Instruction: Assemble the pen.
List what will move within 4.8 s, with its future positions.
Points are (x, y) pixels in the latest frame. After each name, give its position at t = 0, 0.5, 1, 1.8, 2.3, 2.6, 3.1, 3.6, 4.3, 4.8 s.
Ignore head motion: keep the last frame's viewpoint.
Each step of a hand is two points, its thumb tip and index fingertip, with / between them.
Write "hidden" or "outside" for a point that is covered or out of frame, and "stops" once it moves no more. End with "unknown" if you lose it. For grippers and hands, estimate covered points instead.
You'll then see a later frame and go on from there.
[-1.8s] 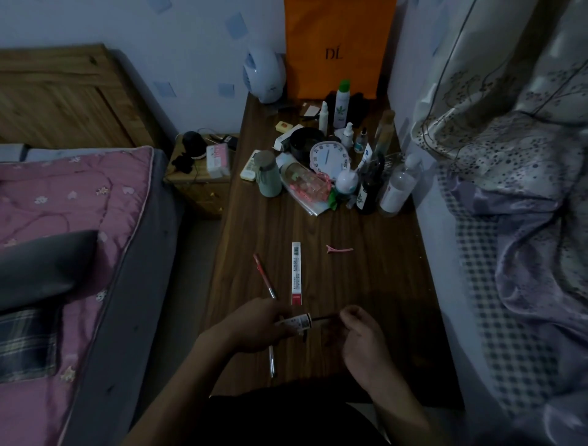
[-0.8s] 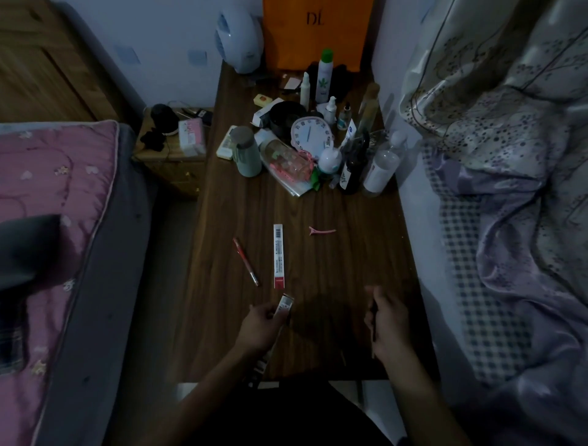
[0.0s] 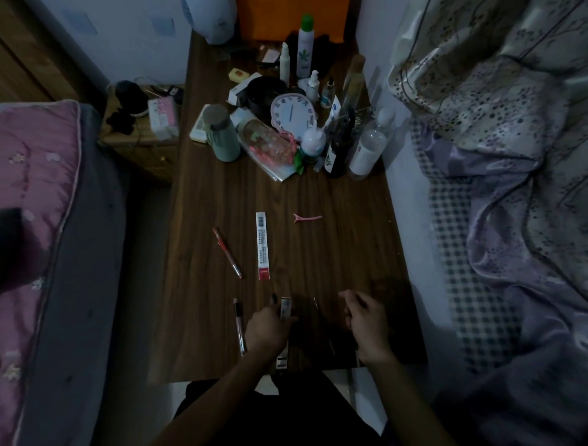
new pen refill: (353, 327) (333, 310) (301, 332) (292, 337) (255, 326) (252, 325) (251, 327) (251, 325) (268, 323) (297, 298)
pen barrel with black grip: (239, 326) (239, 326) (239, 326) (239, 326) (239, 326) (239, 326) (239, 326) (239, 326) (239, 326) (216, 327)
left hand: (294, 316)/(289, 319) (298, 315)/(297, 323) (285, 338)/(288, 349) (290, 335)/(287, 358) (266, 315)/(273, 337) (260, 315)/(266, 334) (261, 317)/(266, 337) (261, 322)/(274, 325) (270, 324)/(274, 336) (246, 319)/(245, 327)
right hand: (346, 293)/(337, 293) (335, 294)/(332, 294) (308, 320)/(305, 326) (300, 326)/(296, 334) (346, 304)/(343, 300) (340, 313)/(337, 311) (335, 318)/(335, 312) (330, 313)/(325, 309) (266, 310)/(261, 319) (305, 267)/(293, 277)

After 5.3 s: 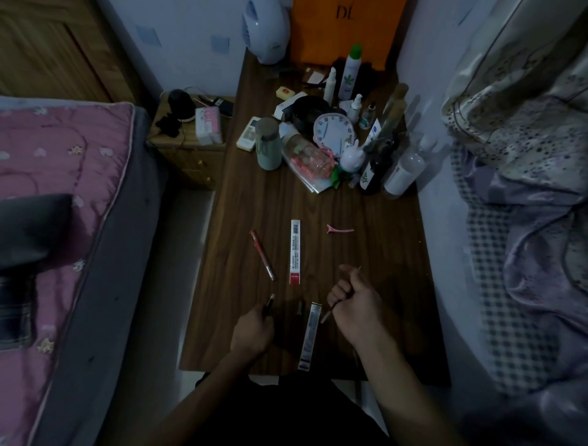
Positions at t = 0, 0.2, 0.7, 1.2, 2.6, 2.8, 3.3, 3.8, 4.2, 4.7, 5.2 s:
new pen refill: (341, 295) (344, 286) (359, 272) (362, 278) (325, 287) (323, 288) (322, 292) (308, 301) hidden hidden hidden
pen barrel with black grip: (266, 311) (277, 310) (304, 320) (313, 324) (299, 308) (300, 306) (306, 306) (296, 313) (287, 323) (286, 327) (291, 316)
left hand: (269, 317)/(271, 314) (280, 312)/(287, 318) (311, 317)/(310, 337) (321, 320)/(318, 342) (310, 303)/(317, 307) (310, 301)/(315, 313) (315, 300)/(316, 316) (303, 310)/(303, 325) (294, 323)/(293, 331) (293, 323)/(295, 328) (296, 315)/(298, 318)
right hand: (352, 270)/(337, 267) (358, 257)/(341, 256) (383, 236)/(363, 236) (389, 239)/(366, 240) (339, 268)/(338, 261) (335, 271)/(333, 267) (332, 282)/(328, 278) (345, 304)/(343, 302) (325, 325)/(326, 314) (324, 318)/(321, 319) (321, 306)/(321, 305)

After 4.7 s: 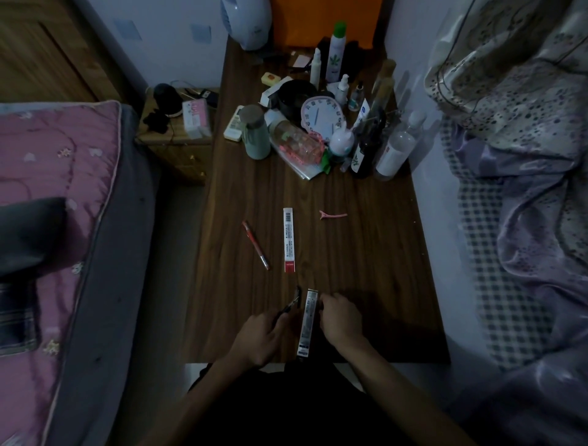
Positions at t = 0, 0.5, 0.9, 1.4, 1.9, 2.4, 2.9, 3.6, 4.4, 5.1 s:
pen barrel with black grip: (280, 315) (284, 304) (286, 302) (285, 302) (283, 307) (283, 306) (284, 304) (283, 306) (283, 307) (268, 307)
small metal pen tip cone: (321, 299) (317, 289) (311, 284) (305, 286) (298, 297) (297, 296) (297, 295) (294, 297) (292, 299) (279, 294)
left hand: (287, 310)/(290, 315) (289, 301)/(292, 305) (290, 299)/(289, 310) (288, 301)/(283, 312) (290, 305)/(282, 314) (290, 305)/(284, 311) (291, 302)/(290, 316) (290, 303)/(295, 309) (287, 306)/(287, 315) (273, 306)/(270, 320)
right hand: (320, 304)/(318, 305) (315, 292)/(314, 291) (311, 283)/(309, 284) (307, 285)/(303, 282) (299, 296)/(295, 295) (297, 289)/(295, 291) (298, 291)/(295, 289) (296, 293)/(291, 292) (292, 292)/(288, 291) (293, 290)/(299, 291)

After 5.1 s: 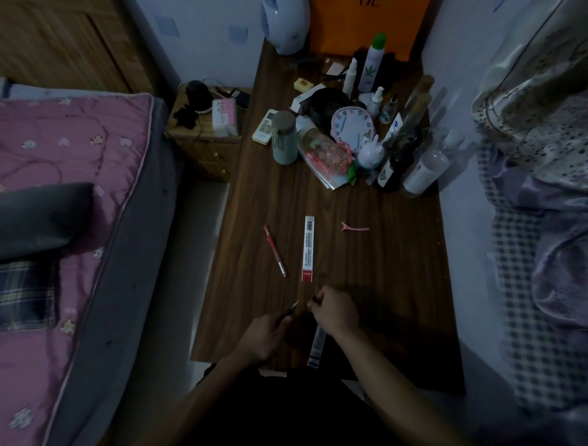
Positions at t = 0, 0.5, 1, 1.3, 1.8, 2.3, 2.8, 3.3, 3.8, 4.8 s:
pen barrel with black grip: (284, 315) (278, 314) (285, 308) (290, 310) (292, 309) (292, 308) (291, 315) (291, 322) (295, 320) (296, 316)
black pen cap: (315, 300) (313, 299) (320, 290) (311, 296) (315, 295) (307, 298) (305, 308) (304, 315) (308, 312) (307, 309)
left hand: (289, 315)/(285, 329) (285, 311)/(285, 317) (291, 308)/(292, 319) (300, 308)/(297, 324) (301, 308)/(297, 323) (301, 306)/(297, 321) (298, 317)/(296, 328) (301, 322)/(295, 341) (304, 323)/(305, 322) (306, 314)/(304, 320)
right hand: (309, 301)/(315, 302) (310, 300)/(311, 302) (321, 270)/(315, 279) (313, 273)/(309, 281) (319, 271)/(311, 280) (313, 272)/(303, 287) (308, 281)/(308, 309) (305, 286)/(308, 311) (305, 294)/(302, 309) (308, 287)/(306, 304)

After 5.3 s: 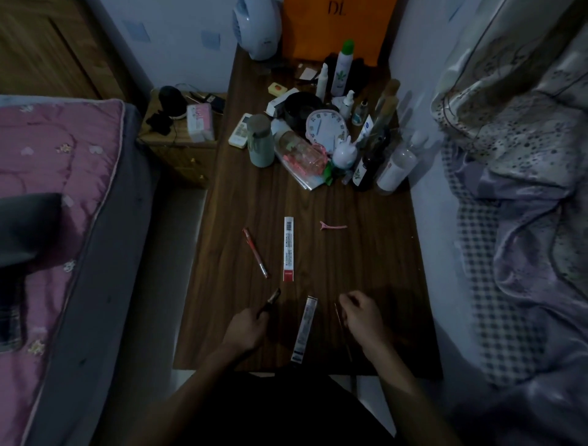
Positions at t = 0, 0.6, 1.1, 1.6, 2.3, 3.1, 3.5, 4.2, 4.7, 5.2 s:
used pen refill: (344, 332) (344, 332) (344, 332) (336, 327) (339, 315) (311, 293) (304, 286) (300, 286) (303, 288) (310, 290)
pen barrel with black grip: (261, 312) (259, 313) (274, 311) (267, 321) stops
left hand: (265, 311)/(263, 323) (268, 313)/(258, 312) (285, 310)/(278, 304) (344, 321)/(335, 317) (345, 303)/(339, 303) (314, 291)/(320, 299) (304, 287)/(310, 299) (303, 285)/(312, 293) (306, 288)/(320, 295) (307, 297)/(314, 300)
right hand: (342, 293)/(337, 297) (372, 327)/(373, 325) (358, 325)/(359, 318) (361, 321)/(358, 319) (372, 302)/(371, 299) (326, 279)/(326, 274) (316, 278)/(313, 271) (308, 279)/(305, 273) (310, 281)/(308, 279) (327, 278)/(327, 274)

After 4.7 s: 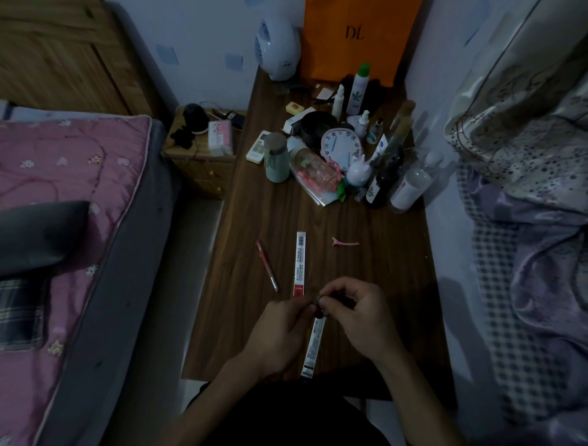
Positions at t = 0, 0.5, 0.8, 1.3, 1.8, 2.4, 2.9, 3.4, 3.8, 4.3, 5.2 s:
black-and-white refill sleeve: (313, 345) (313, 345) (313, 345) (316, 343) (320, 331) (320, 317) (319, 319) (321, 312) (319, 308) stops
used pen refill: (312, 305) (320, 307) (322, 310) (358, 318) (369, 322) (366, 315) (364, 293) (362, 289) (365, 286) stops
left hand: (315, 305)/(329, 313) (316, 314)/(323, 318) (319, 315)/(325, 325) (323, 331)/(317, 334) (324, 324)/(315, 311) (334, 302)/(331, 322) (327, 298)/(324, 324) (331, 305)/(326, 316) (336, 307)/(327, 308) (336, 306)/(328, 302) (339, 297)/(321, 318)
right hand: (320, 298)/(317, 296) (337, 296)/(337, 292) (331, 297)/(326, 289) (379, 298)/(373, 295) (383, 306)/(375, 305) (383, 295)/(374, 292) (389, 277)/(382, 271) (391, 272)/(384, 266) (397, 268)/(390, 262) (396, 266)/(391, 260) (408, 266)/(399, 264)

